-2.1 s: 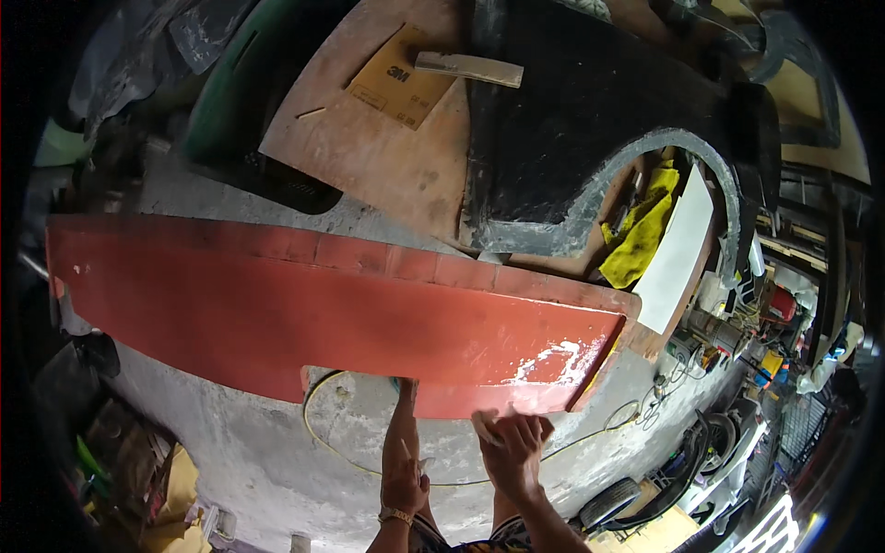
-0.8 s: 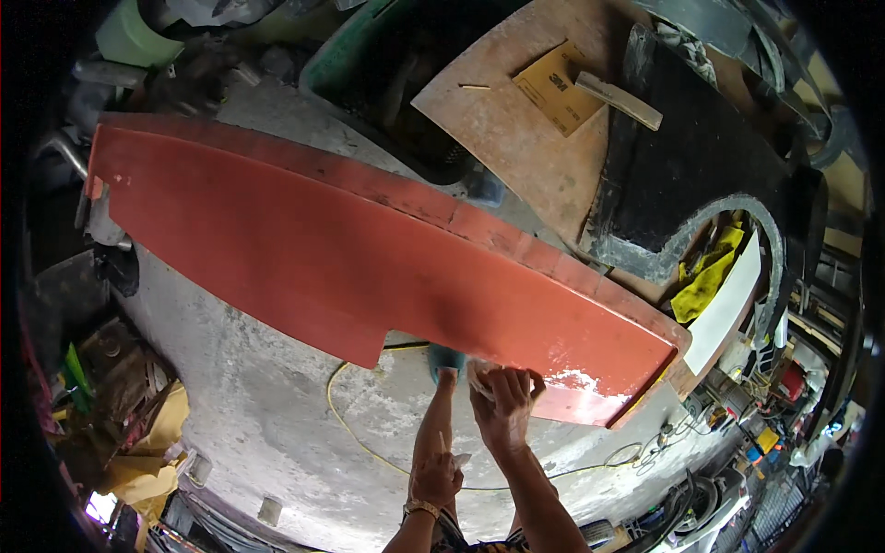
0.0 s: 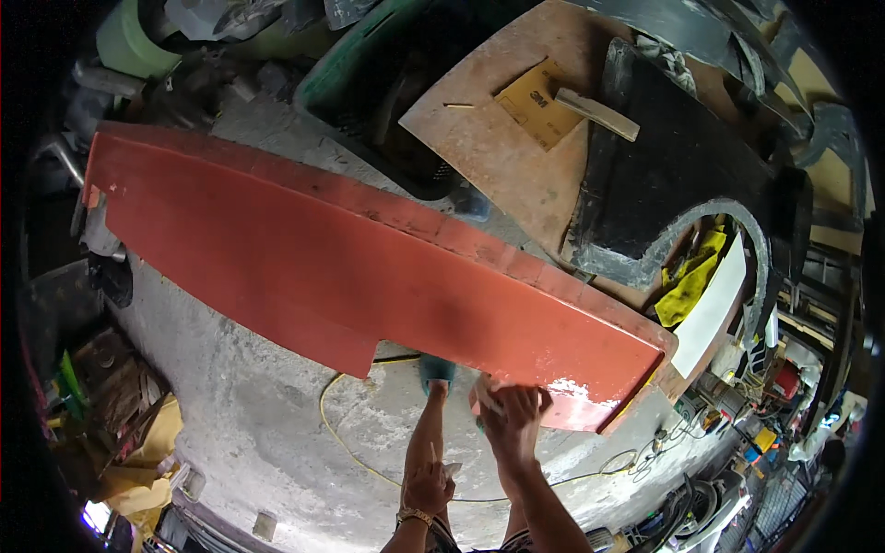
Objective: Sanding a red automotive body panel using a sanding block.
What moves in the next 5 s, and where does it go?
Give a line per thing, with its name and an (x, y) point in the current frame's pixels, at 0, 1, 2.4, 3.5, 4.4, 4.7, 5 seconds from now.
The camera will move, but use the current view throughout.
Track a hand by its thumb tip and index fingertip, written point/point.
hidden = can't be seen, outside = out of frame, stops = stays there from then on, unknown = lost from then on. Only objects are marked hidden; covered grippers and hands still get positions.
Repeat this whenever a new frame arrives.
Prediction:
crumpled off-white cloth pad: (487, 394) (477, 478) (529, 475) (560, 438) (498, 503) (495, 508) (488, 503)
left hand: (449, 476)/(440, 464) (451, 475)/(439, 466) (443, 479)/(436, 463) (442, 479)/(435, 463) (441, 476)/(437, 447) (436, 476)/(430, 444) (444, 474)/(441, 444)
right hand: (484, 401)/(493, 392) (479, 489)/(483, 479) (523, 479)/(534, 476) (555, 443)/(564, 434) (499, 498)/(507, 501) (513, 434)/(526, 435) (483, 505)/(500, 500)

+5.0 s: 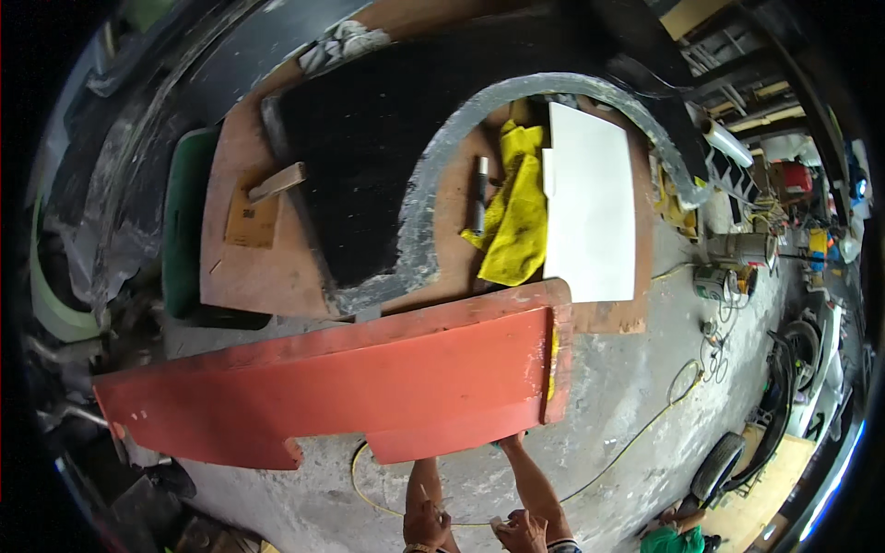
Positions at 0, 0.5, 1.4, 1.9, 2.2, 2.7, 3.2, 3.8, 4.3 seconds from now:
crumpled off-white cloth pad: (498, 524) (517, 521) (582, 462) (498, 441) (508, 431) (512, 430) (512, 430) (487, 427) (571, 466)
thin blade with small white wad: (433, 500) (426, 496) (454, 501) (432, 504) (433, 501) (433, 502) (432, 504) (446, 527) (530, 552)
left hand: (446, 513)/(427, 489) (441, 506)/(427, 487) (465, 509)/(453, 495) (438, 513)/(430, 499) (444, 512)/(435, 498) (442, 512)/(434, 499) (441, 516)/(432, 502) (450, 527)/(449, 521) (544, 531)/(545, 523)
right hand: (492, 528)/(510, 516) (513, 522)/(522, 514) (584, 458)/(594, 444) (502, 449)/(508, 426) (512, 437)/(523, 411) (573, 444)/(578, 432) (541, 445)/(544, 428) (512, 424)/(507, 428) (574, 485)/(579, 482)

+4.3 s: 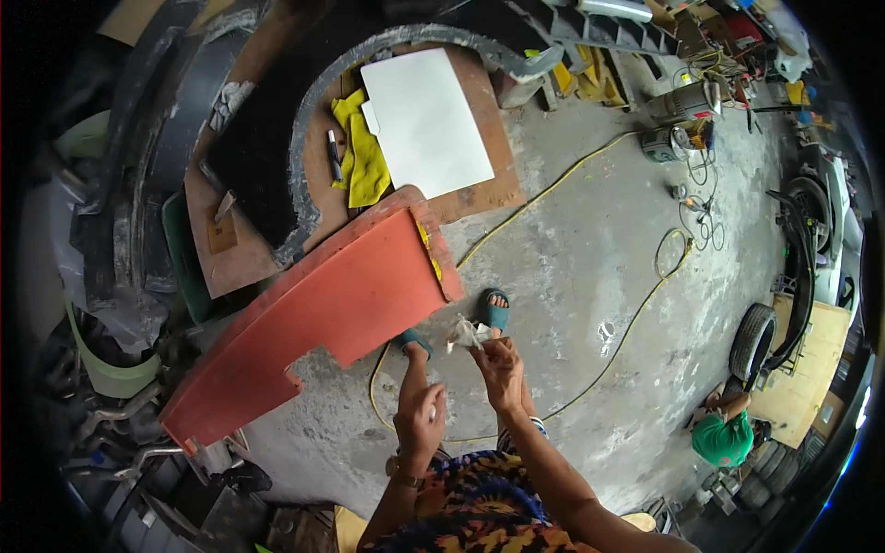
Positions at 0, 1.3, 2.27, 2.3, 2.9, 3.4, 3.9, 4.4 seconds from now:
crumpled off-white cloth pad: (467, 333) (540, 411) (536, 399) (535, 397) (524, 404) (551, 421) (522, 441) (474, 415)
thin blade with small white wad: (431, 411) (501, 472) (505, 405) (504, 402) (488, 398) (507, 405) (496, 452) (453, 438)
left hand: (441, 390)/(439, 382) (529, 450)/(515, 449) (539, 416)/(522, 404) (536, 416)/(519, 404) (518, 421)/(497, 408) (521, 440)/(498, 425) (513, 471)/(500, 456) (469, 415)/(458, 417)
right hand: (472, 349)/(480, 347) (607, 387)/(611, 378) (566, 399)/(553, 394) (564, 399)/(548, 396) (549, 409)/(539, 406) (597, 423)/(599, 395) (560, 439)/(529, 435) (515, 445)/(510, 423)

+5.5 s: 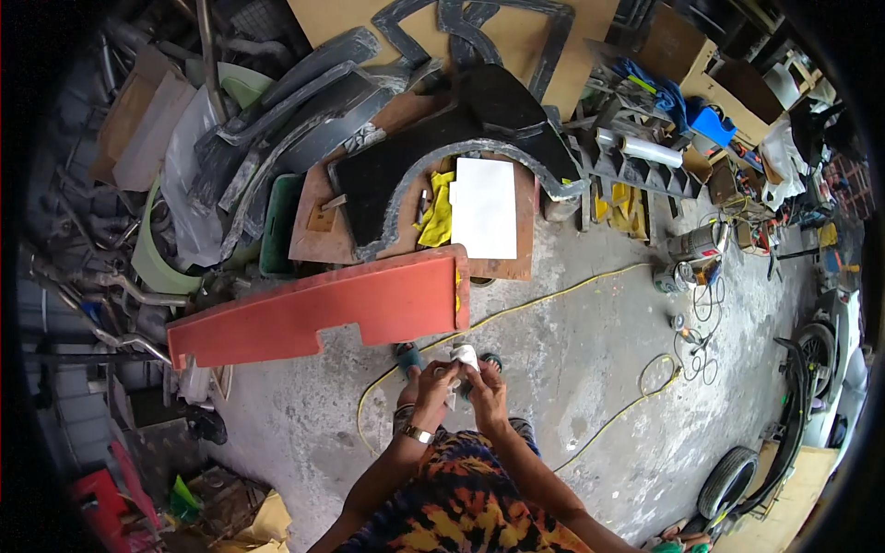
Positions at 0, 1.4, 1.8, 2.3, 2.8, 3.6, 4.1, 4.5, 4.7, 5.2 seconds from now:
crumpled off-white cloth pad: (465, 359) (455, 307) (457, 306) (458, 308) (454, 319) (455, 308) (457, 308) (458, 306) (455, 299) (454, 286)
thin blade with small white wad: (451, 395) (394, 398) (396, 401) (396, 399) (395, 399) (397, 398) (396, 398) (395, 400) (394, 397) (396, 392)
left hand: (453, 361)/(451, 364) (394, 402)/(394, 392) (394, 403)/(395, 393) (394, 402)/(395, 392) (393, 402)/(394, 392) (395, 402)/(395, 392) (395, 401)/(395, 391) stops
right hand: (470, 366)/(468, 361) (459, 319)/(454, 306) (461, 318)/(458, 306) (462, 319)/(457, 306) (456, 332)/(452, 317) (456, 325)/(451, 312) (457, 321)/(453, 311) (458, 321)/(457, 310) (456, 312)/(455, 301) (455, 297)/(454, 288)

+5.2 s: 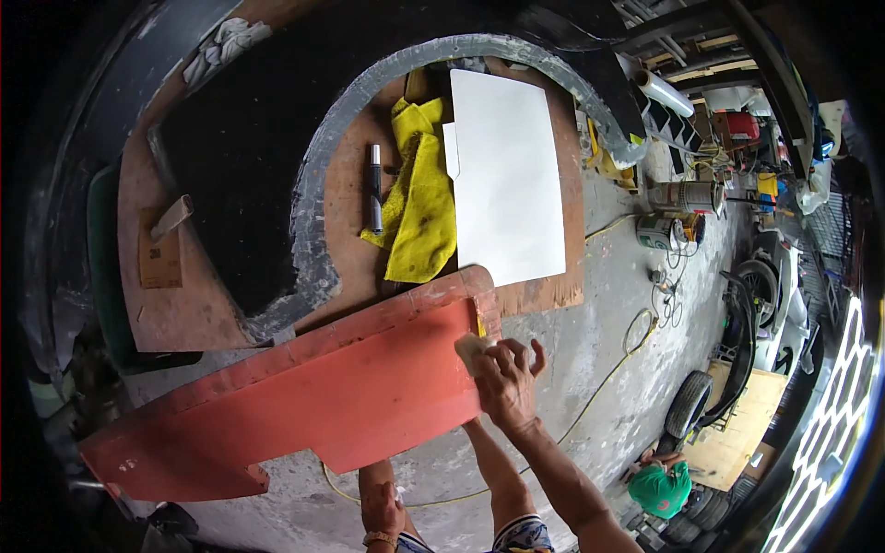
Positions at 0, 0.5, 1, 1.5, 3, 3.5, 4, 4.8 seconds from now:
crumpled off-white cloth pad: (472, 351) (472, 346) (468, 371) (464, 373) (470, 403) (478, 404) (478, 396) (470, 404)
right hand: (478, 370)/(477, 360) (480, 365)/(479, 355) (475, 390)/(474, 382) (472, 392)/(469, 381) (478, 419)/(477, 410) (482, 420)/(483, 408) (482, 415)/(484, 402) (476, 419)/(478, 410)

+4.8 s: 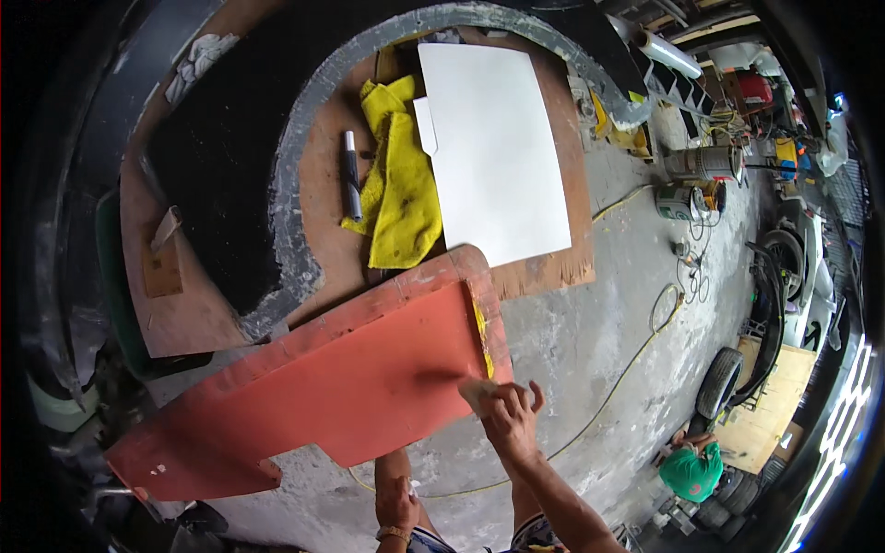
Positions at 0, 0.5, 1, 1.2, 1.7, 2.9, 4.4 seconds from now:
crumpled off-white cloth pad: (476, 393) (466, 335) (475, 353) (472, 335) (476, 350) (460, 318) (696, 345)
thin blade with small white wad: (412, 487) (413, 486) (411, 484) (412, 484) (409, 486) (412, 484) (432, 538)
left hand: (411, 493)/(405, 482) (411, 491)/(404, 476) (411, 492)/(402, 474) (412, 491)/(403, 475) (408, 491)/(401, 476) (410, 487)/(403, 473) (432, 539)/(425, 535)
right hand: (484, 409)/(484, 400) (476, 356)/(476, 345) (483, 370)/(485, 364) (480, 356)/(482, 349) (483, 370)/(484, 360) (471, 342)/(469, 329) (700, 351)/(710, 342)

